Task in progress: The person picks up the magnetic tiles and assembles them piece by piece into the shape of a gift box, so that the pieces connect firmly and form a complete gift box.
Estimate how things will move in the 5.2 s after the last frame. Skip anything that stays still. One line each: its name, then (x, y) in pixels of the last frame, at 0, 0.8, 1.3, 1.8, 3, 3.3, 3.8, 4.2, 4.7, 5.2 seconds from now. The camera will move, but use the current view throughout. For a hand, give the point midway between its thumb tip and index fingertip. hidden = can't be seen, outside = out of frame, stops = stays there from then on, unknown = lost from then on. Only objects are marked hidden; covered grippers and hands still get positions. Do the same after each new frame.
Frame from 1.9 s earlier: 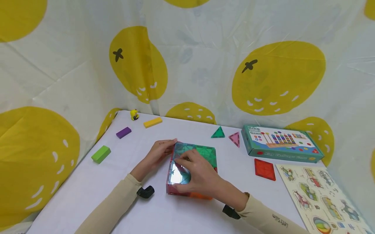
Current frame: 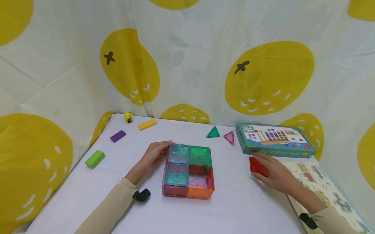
red square magnetic tile: (260, 167) (259, 167) (253, 170) (239, 169) (202, 177) stops
right hand: (256, 167) (259, 168) (253, 170) (237, 170) (198, 180) (196, 181) (207, 169) (210, 159) (210, 149) (214, 140)

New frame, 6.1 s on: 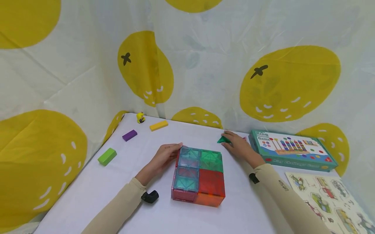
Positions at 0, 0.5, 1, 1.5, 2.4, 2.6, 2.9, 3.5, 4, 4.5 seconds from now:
green triangle magnetic tile: (224, 139) (224, 146) (229, 157) (235, 167) (232, 163) (231, 161) (232, 159) (234, 153) (214, 153) (192, 160)
right hand: (226, 140) (224, 146) (230, 160) (240, 171) (239, 166) (238, 163) (237, 160) (240, 154) (218, 154) (195, 161)

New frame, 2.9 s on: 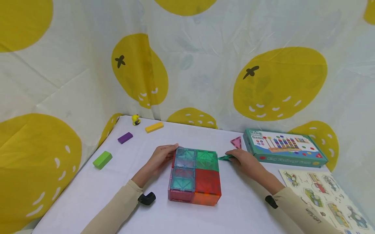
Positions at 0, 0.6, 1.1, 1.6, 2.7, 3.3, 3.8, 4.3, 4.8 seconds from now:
green triangle magnetic tile: (227, 158) (228, 152) (209, 151) (188, 160) (183, 164) (184, 164) (188, 164) stops
left hand: (183, 147) (183, 148) (183, 147) (183, 148) (183, 146) (191, 158) (190, 163) stops
right hand: (232, 159) (234, 153) (213, 153) (190, 161) (185, 165) (192, 168) (216, 155) (235, 144) (232, 151)

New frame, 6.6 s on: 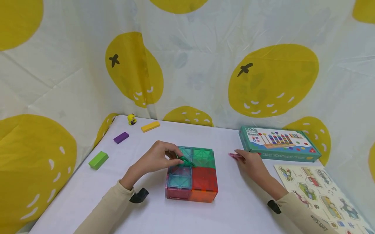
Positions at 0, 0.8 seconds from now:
pink triangle magnetic tile: (236, 157) (220, 158)
right hand: (240, 157) (225, 158)

